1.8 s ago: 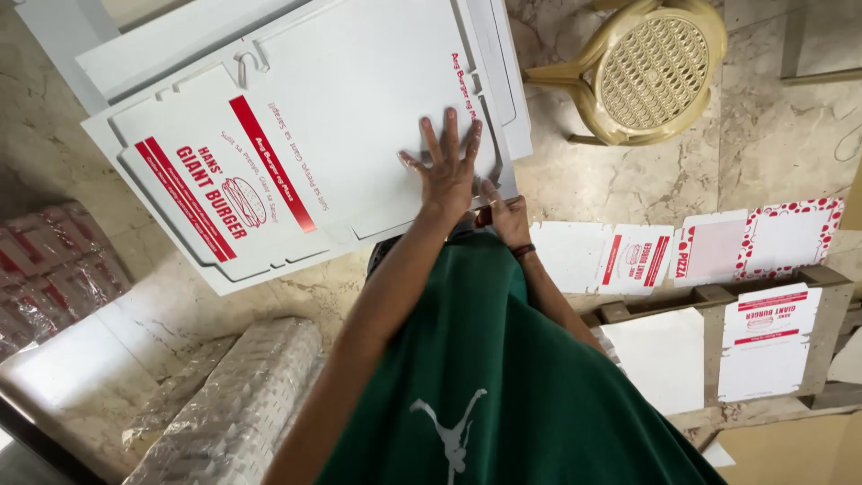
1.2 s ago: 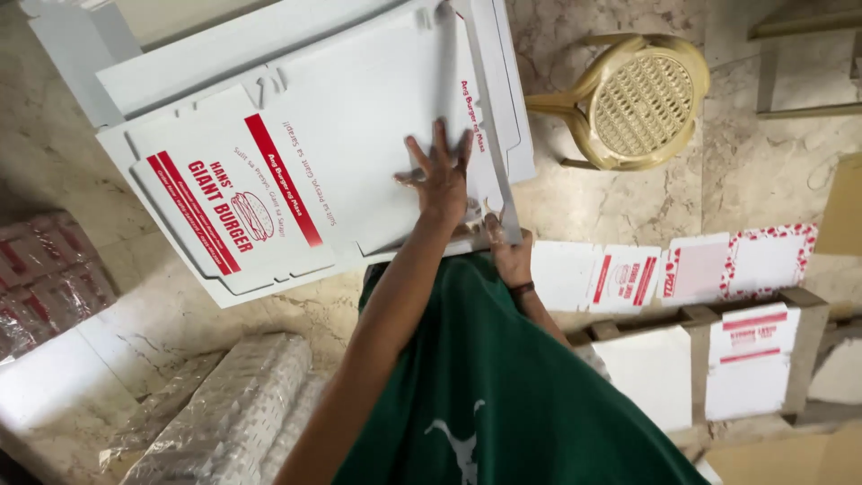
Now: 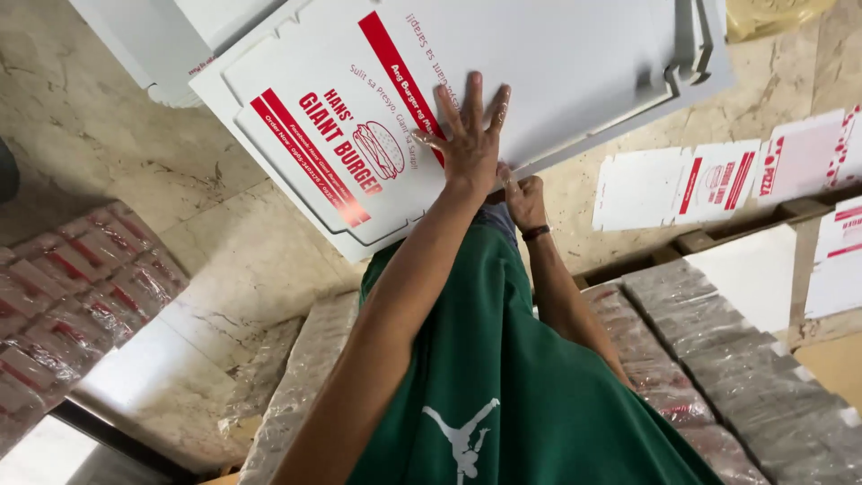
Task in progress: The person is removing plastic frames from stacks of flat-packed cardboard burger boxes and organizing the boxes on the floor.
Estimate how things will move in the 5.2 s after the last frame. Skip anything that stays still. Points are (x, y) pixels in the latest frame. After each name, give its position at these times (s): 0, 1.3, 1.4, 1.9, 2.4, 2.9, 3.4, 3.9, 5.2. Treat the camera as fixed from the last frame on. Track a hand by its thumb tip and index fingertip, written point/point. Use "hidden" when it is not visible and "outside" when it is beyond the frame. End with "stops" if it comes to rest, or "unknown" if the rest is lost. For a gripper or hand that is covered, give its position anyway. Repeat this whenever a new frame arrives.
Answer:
white die-cut trim frame: (519, 172) (514, 177) (508, 179) (501, 180) (504, 180) (514, 175) outside (532, 122) outside
left hand: (494, 170)/(503, 87) (342, 194)/(299, 187) (271, 205)/(306, 204) (326, 202)/(309, 204) (321, 214)/(322, 235) (292, 221)/(282, 217) (0, 110)/(8, 144) (62, 212)/(67, 310) outside
right hand: (501, 166)/(524, 198) (529, 190)/(525, 197) (573, 188)/(575, 195) (674, 5)/outside (683, 5)/outside outside outside outside unknown

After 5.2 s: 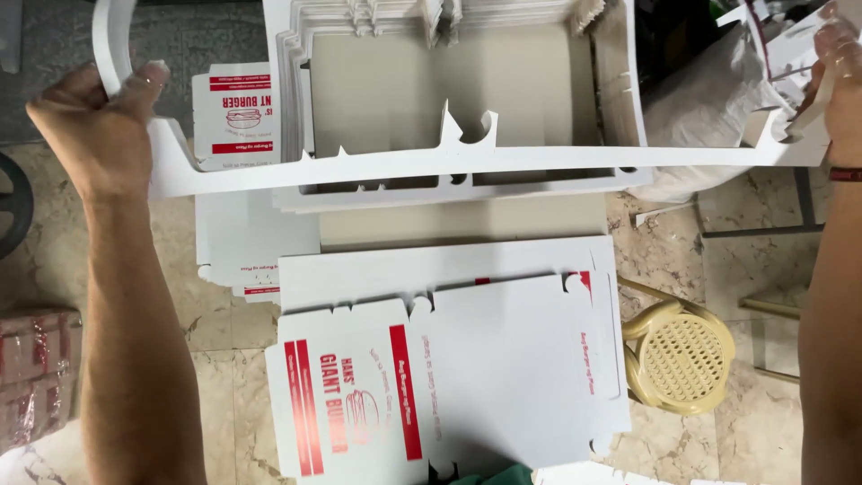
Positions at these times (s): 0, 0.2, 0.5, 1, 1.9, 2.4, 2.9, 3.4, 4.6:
white die-cut trim frame: (471, 158) (464, 177) (459, 191) (455, 201) stops
stack of die-cut burger box blanks: (451, 384) (451, 384) (451, 384) (451, 384) (435, 388) (435, 448) outside (149, 417) (253, 149)
left hand: (167, 72)/(142, 118) (238, 115)/(209, 148) (280, 149)/(260, 157) (309, 221)/(311, 202) (276, 438)/(270, 403) (275, 484)/(268, 460) outside (33, 453)/(16, 428) (218, 64)/(223, 35)
right hand: (819, 55)/(817, 46) (728, 84)/(735, 80) (648, 118)/(657, 117) (609, 201)/(616, 183) (582, 363)/(602, 340) (547, 447)/(569, 415) outside (189, 436)/(222, 464) (245, 257)/(268, 288)

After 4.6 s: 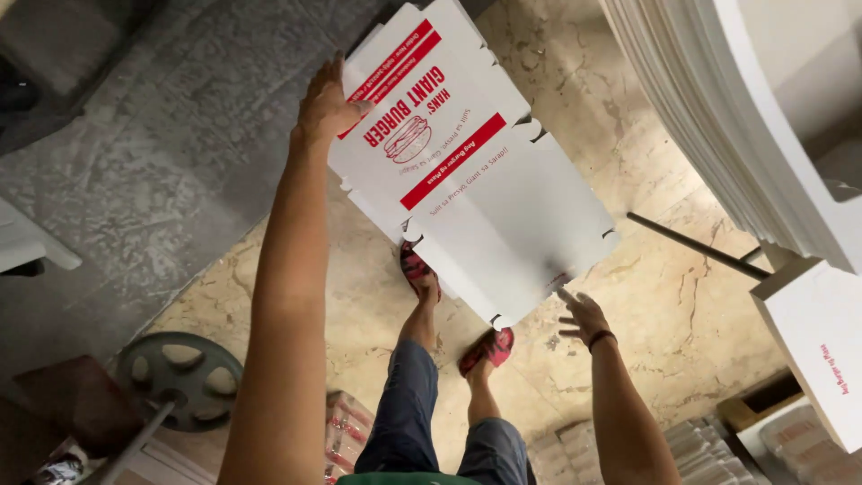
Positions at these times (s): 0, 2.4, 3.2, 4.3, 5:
stack of die-cut burger box blanks: (469, 168) (596, 262) stops
stack of untrimmed burger box sheets: (822, 350) (822, 350) outside outside outside
left hand: (369, 97)/(336, 49) (814, 425)/(780, 374) (814, 383)/(765, 375) (812, 374)/(778, 369) (790, 375)/(753, 366)
right hand: (561, 286)/(581, 292) outside outside outside outside

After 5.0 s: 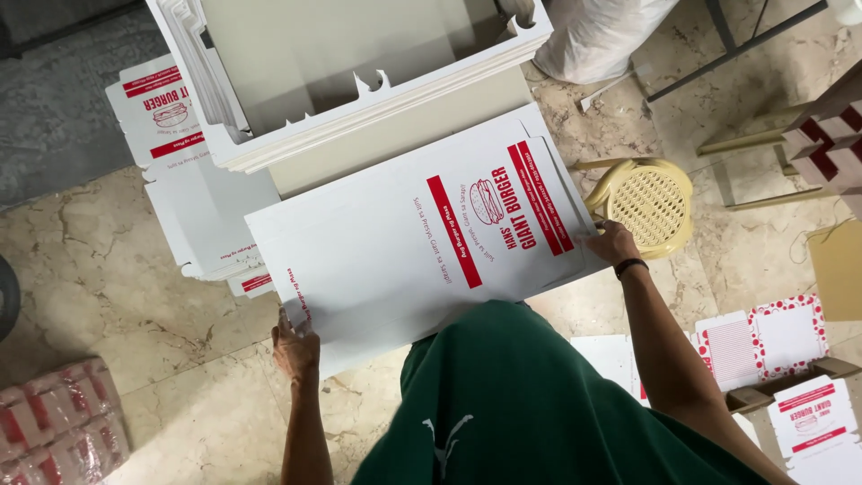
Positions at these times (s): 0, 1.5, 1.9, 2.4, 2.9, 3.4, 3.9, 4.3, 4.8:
stack of untrimmed burger box sheets: (428, 240) (438, 231) (436, 230) (439, 232) (436, 230) (443, 227) (437, 227) (442, 225) (435, 228)
left hand: (305, 323)/(284, 310) (469, 306)/(491, 312) (461, 304)/(464, 302) (466, 291)/(473, 305) (463, 293)/(470, 312) (461, 290)/(477, 304) (451, 286)/(463, 291) (460, 291)/(470, 295) (453, 282)/(461, 282)
right hand: (579, 240)/(588, 227) (593, 220)/(589, 185) (590, 218)/(584, 182) (651, 231)/(643, 224) (594, 267)/(582, 276) (629, 263)/(601, 266) (590, 256)/(585, 260) (639, 264)/(601, 264) (568, 245)/(581, 229)

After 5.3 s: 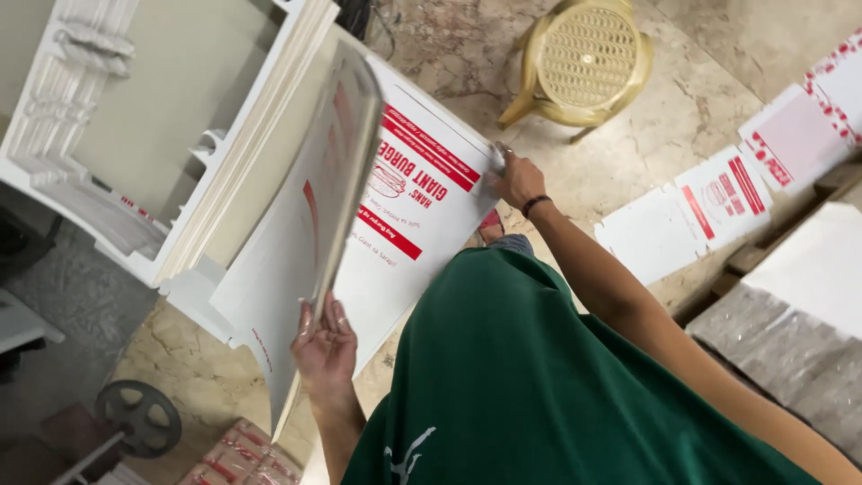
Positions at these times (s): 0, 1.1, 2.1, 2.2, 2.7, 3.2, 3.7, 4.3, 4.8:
stack of untrimmed burger box sheets: (310, 236) (380, 219) (379, 256) (367, 259) (362, 260) (353, 250) stops
left hand: (309, 310)/(312, 298) (339, 374)/(331, 361) (413, 248)/(368, 234) (458, 205)/(405, 188) (486, 176)/(416, 166) (420, 172)/(376, 146) (368, 151)/(352, 131) (427, 183)/(405, 137) (411, 186)/(402, 136)
right hand: (484, 171)/(499, 162) (501, 177)/(495, 164) (531, 181)/(523, 184) (524, 189)/(518, 187) (491, 217)/(516, 250) (537, 188)/(539, 200) (425, 95)/(454, 109) (406, 123)/(427, 119) (387, 115)/(412, 103)

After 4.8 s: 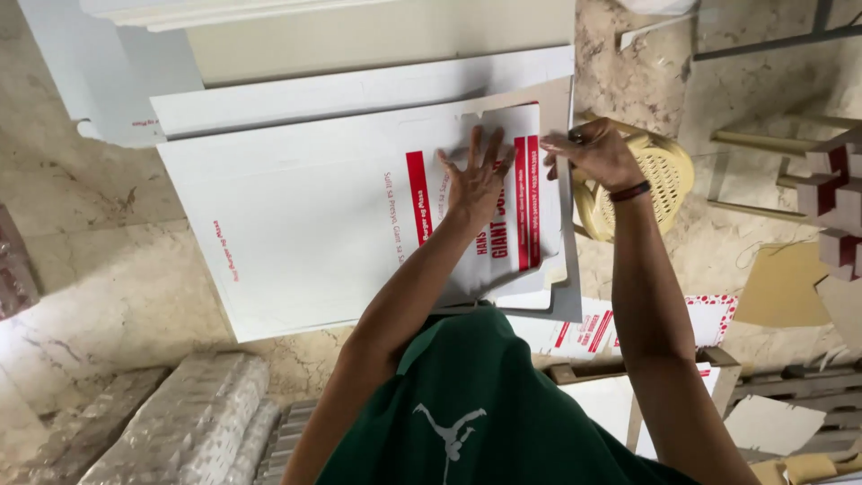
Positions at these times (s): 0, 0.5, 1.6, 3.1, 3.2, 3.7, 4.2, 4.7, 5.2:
left hand: (477, 203)/(513, 157) (466, 203)/(493, 148) (433, 229)/(482, 206) (400, 283)/(443, 281) (390, 283)/(439, 276) (403, 286)/(441, 268) (401, 279)/(454, 258) (377, 276)/(429, 258) (381, 281)/(431, 262)
right hand: (542, 147)/(578, 168) (518, 131)/(560, 100) (579, 308)/(577, 305) (418, 296)/(424, 295) (415, 294)/(424, 292) (421, 300)/(421, 297) (416, 295)/(405, 320) (396, 288)/(404, 295) (403, 320)/(398, 323)

